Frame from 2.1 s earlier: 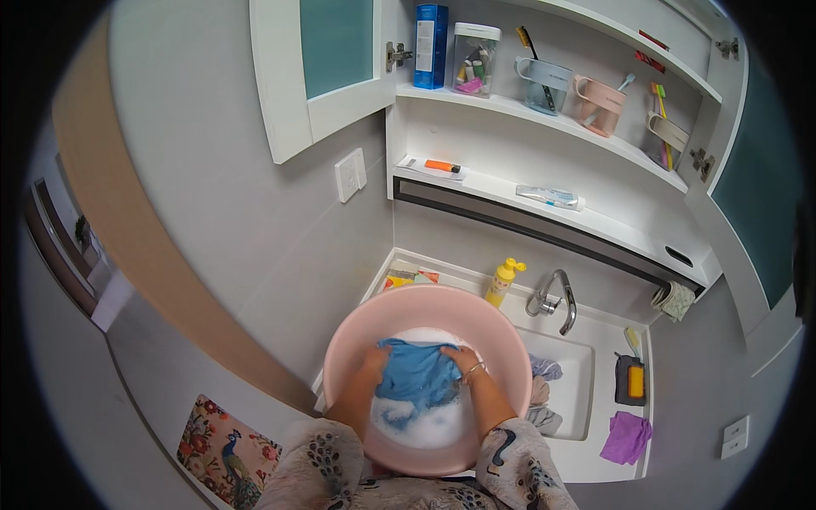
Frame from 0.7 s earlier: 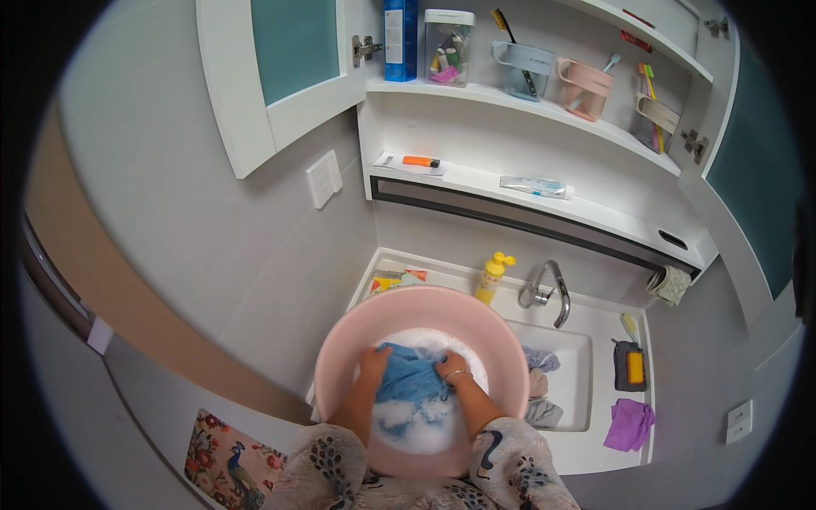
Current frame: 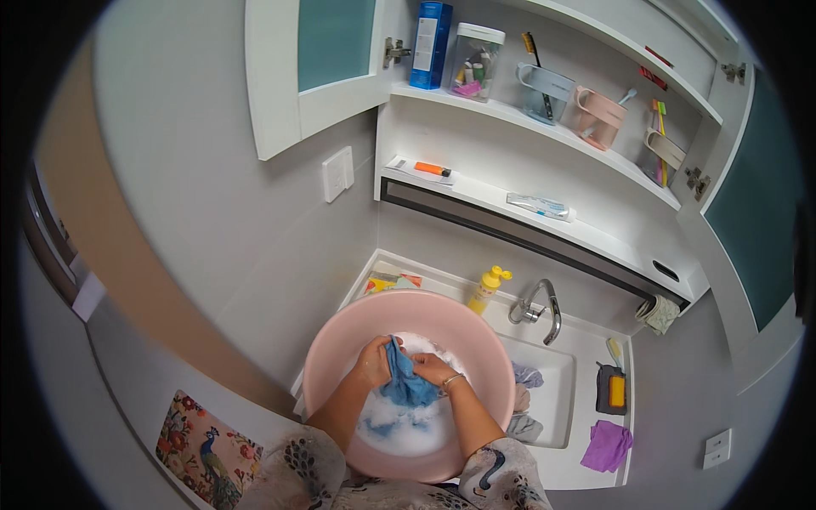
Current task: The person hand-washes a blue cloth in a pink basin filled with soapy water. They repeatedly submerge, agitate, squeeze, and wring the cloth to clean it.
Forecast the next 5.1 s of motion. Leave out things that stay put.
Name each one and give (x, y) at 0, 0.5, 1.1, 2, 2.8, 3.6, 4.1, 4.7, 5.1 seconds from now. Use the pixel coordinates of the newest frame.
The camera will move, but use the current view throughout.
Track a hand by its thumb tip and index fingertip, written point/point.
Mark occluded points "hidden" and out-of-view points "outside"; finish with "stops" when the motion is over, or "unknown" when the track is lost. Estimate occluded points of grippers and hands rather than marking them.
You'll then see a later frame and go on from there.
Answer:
blue cloth: (407, 381) (400, 373) (417, 390) (414, 371) (412, 384) (415, 381) (399, 384) (406, 398) (406, 388)
left hand: (386, 339)/(397, 342) (377, 339)/(371, 338) (396, 345)/(409, 354) (390, 344)/(393, 340) (398, 344)/(410, 354) (403, 344)/(413, 351) (389, 352)/(395, 357) (402, 349)/(413, 354) (413, 348)/(426, 359)
right hand: (409, 356)/(404, 363) (420, 354)/(422, 350) (408, 343)/(411, 350) (425, 354)/(428, 351) (410, 342)/(409, 352) (424, 341)/(423, 351) (403, 358)/(402, 355) (399, 350)/(403, 360) (405, 345)/(408, 354)

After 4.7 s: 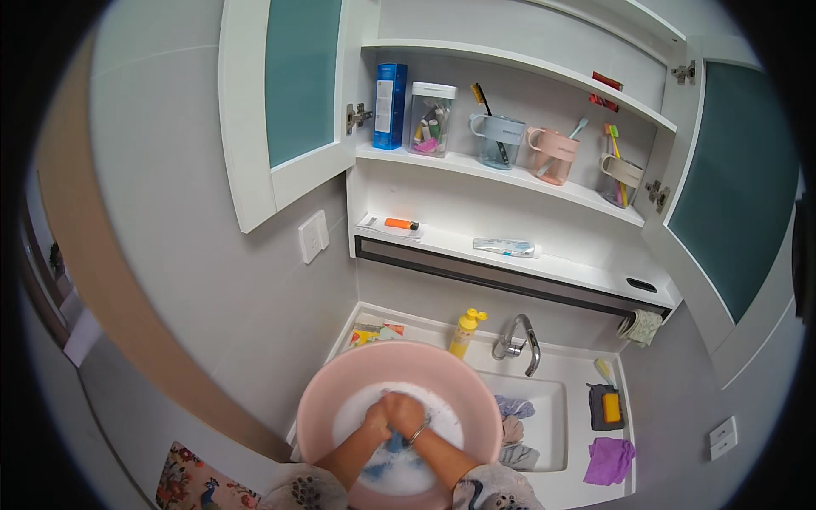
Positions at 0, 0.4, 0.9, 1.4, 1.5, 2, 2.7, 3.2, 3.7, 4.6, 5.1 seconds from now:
blue cloth: (396, 440) (396, 430) (394, 410) (401, 432) (404, 424) (393, 430) (388, 416) (409, 425) (400, 426) stops
left hand: (388, 394)/(400, 398) (398, 392)/(412, 402) (364, 383)/(367, 386) (382, 389)/(398, 397) (377, 389)/(393, 395) (391, 390)/(406, 398) (373, 389)/(377, 388) (388, 398)/(397, 396) (381, 404)/(378, 406) (394, 386)/(403, 390) (393, 388)/(403, 394)
right hand: (384, 396)/(389, 405) (389, 390)/(394, 399) (405, 391)/(405, 385) (388, 392)/(389, 400) (371, 405)/(375, 410) (389, 390)/(393, 398) (385, 394)/(389, 399) (375, 399)/(380, 401) (410, 406)/(416, 400) (407, 380)/(408, 386) (393, 381)/(399, 385)

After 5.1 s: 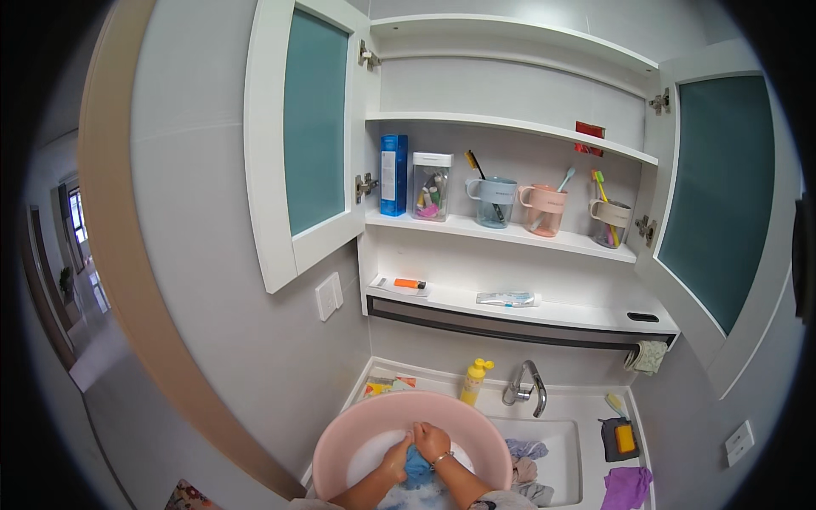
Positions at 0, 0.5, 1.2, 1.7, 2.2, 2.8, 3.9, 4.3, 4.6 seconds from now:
blue cloth: (417, 467) (404, 462) (400, 470) (395, 470) (402, 470) (411, 469) (414, 476) (416, 469) (406, 471)
left hand: (413, 435)/(422, 441) (388, 427)/(386, 427) (392, 442)/(397, 442) (390, 438)/(402, 440) (397, 436)/(397, 435) (400, 436)/(412, 438) (398, 438)/(407, 440) (398, 435)/(407, 440) (388, 433)/(396, 440)
right hand: (413, 428)/(418, 432) (414, 453)/(425, 458) (410, 442)/(409, 439) (388, 443)/(390, 447) (399, 441)/(402, 442) (405, 436)/(409, 433) (400, 437)/(401, 444) (411, 433)/(411, 441) (399, 442)/(403, 448)

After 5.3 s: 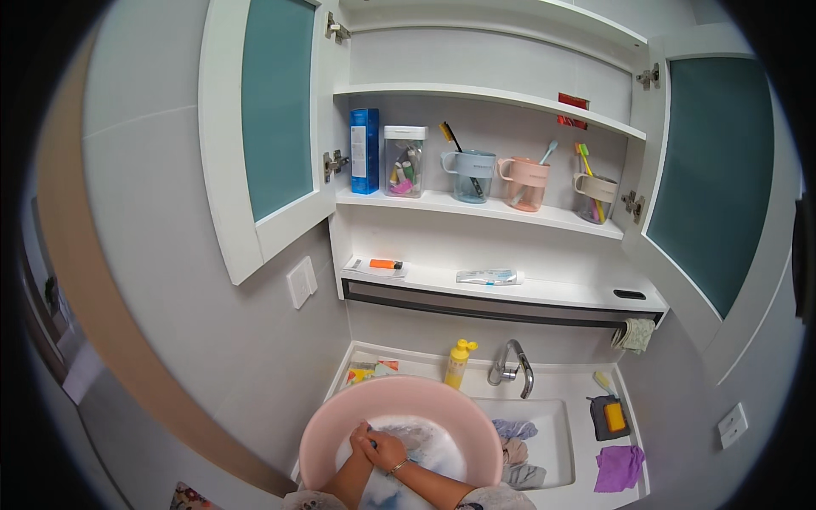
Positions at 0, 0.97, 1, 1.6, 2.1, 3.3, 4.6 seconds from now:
blue cloth: (398, 464) (420, 456) (420, 454) (427, 456) (410, 452) (407, 459) (409, 418)
left hand: (369, 426)/(375, 427) (408, 431)/(413, 430) (407, 431)/(411, 429) (380, 421)/(388, 427) (388, 422)/(392, 422) (398, 420)/(407, 430) (359, 373)/(358, 368)
right hand: (368, 437)/(369, 439) (423, 435)/(422, 429) (427, 430)/(427, 423) (384, 450)/(384, 449) (417, 428)/(413, 431) (403, 427)/(407, 432) (446, 376)/(450, 373)

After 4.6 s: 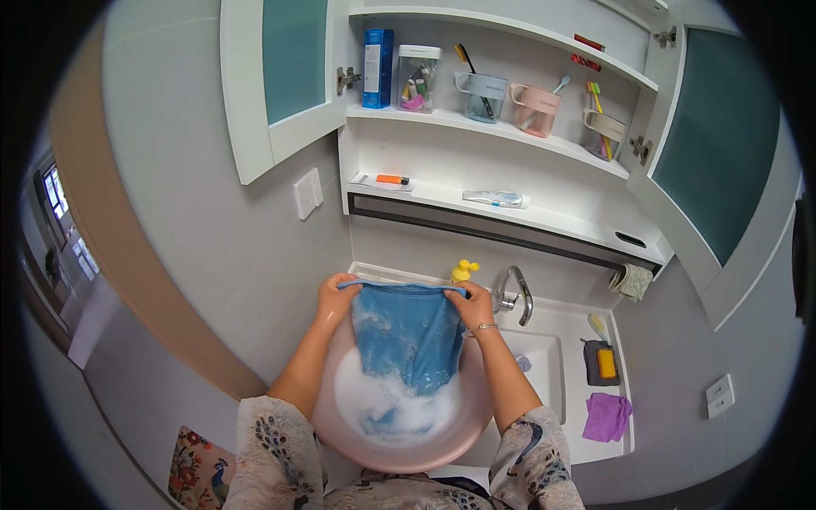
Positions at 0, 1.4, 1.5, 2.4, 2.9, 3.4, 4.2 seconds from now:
blue cloth: (408, 335) (393, 362) (397, 365) (391, 358) (397, 380) (403, 392) (399, 370)
left hand: (360, 287)/(359, 282) (383, 337)/(396, 341) (390, 342)/(399, 345) (374, 336)/(385, 340) (389, 346)/(406, 353) (388, 349)/(394, 351) (382, 343)/(382, 340)
right hand: (447, 293)/(451, 290) (387, 364)/(391, 356) (394, 353)/(396, 356) (387, 359)/(395, 342) (396, 357)/(399, 348) (392, 352)/(396, 358) (417, 356)/(420, 355)

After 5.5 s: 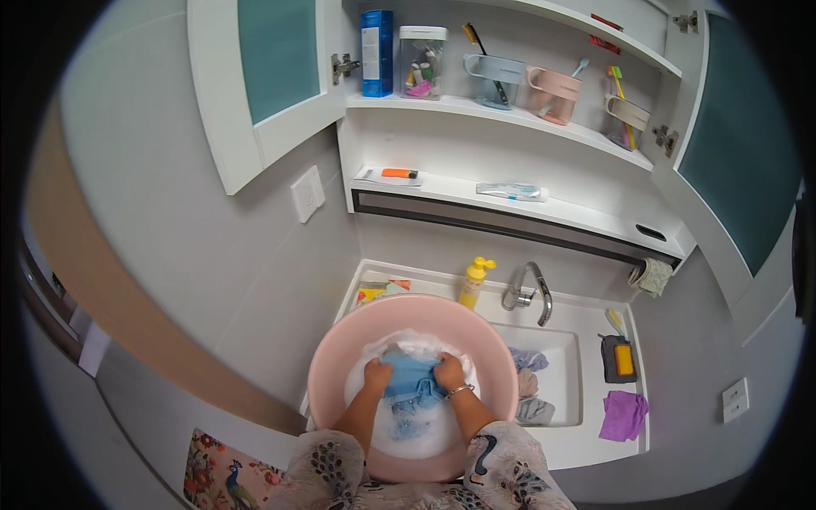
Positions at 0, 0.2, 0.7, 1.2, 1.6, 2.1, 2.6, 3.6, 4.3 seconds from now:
blue cloth: (412, 381) (396, 383) (403, 389) (408, 377) (418, 383) (420, 365) (416, 351) (411, 398) (408, 355)
left hand: (394, 361)/(389, 363) (387, 351)/(397, 355) (396, 350)/(410, 354) (376, 344)/(381, 345) (396, 345)/(415, 354) (378, 329)/(383, 330) (358, 323)/(352, 318) (368, 382)/(369, 382) (340, 327)/(345, 317)
right hand: (434, 364)/(432, 356) (392, 375)/(389, 373) (393, 366)/(402, 373) (430, 350)/(429, 350) (426, 353)/(434, 347) (454, 342)/(458, 341) (457, 319)/(456, 316) (457, 380)/(458, 378) (470, 318)/(465, 317)

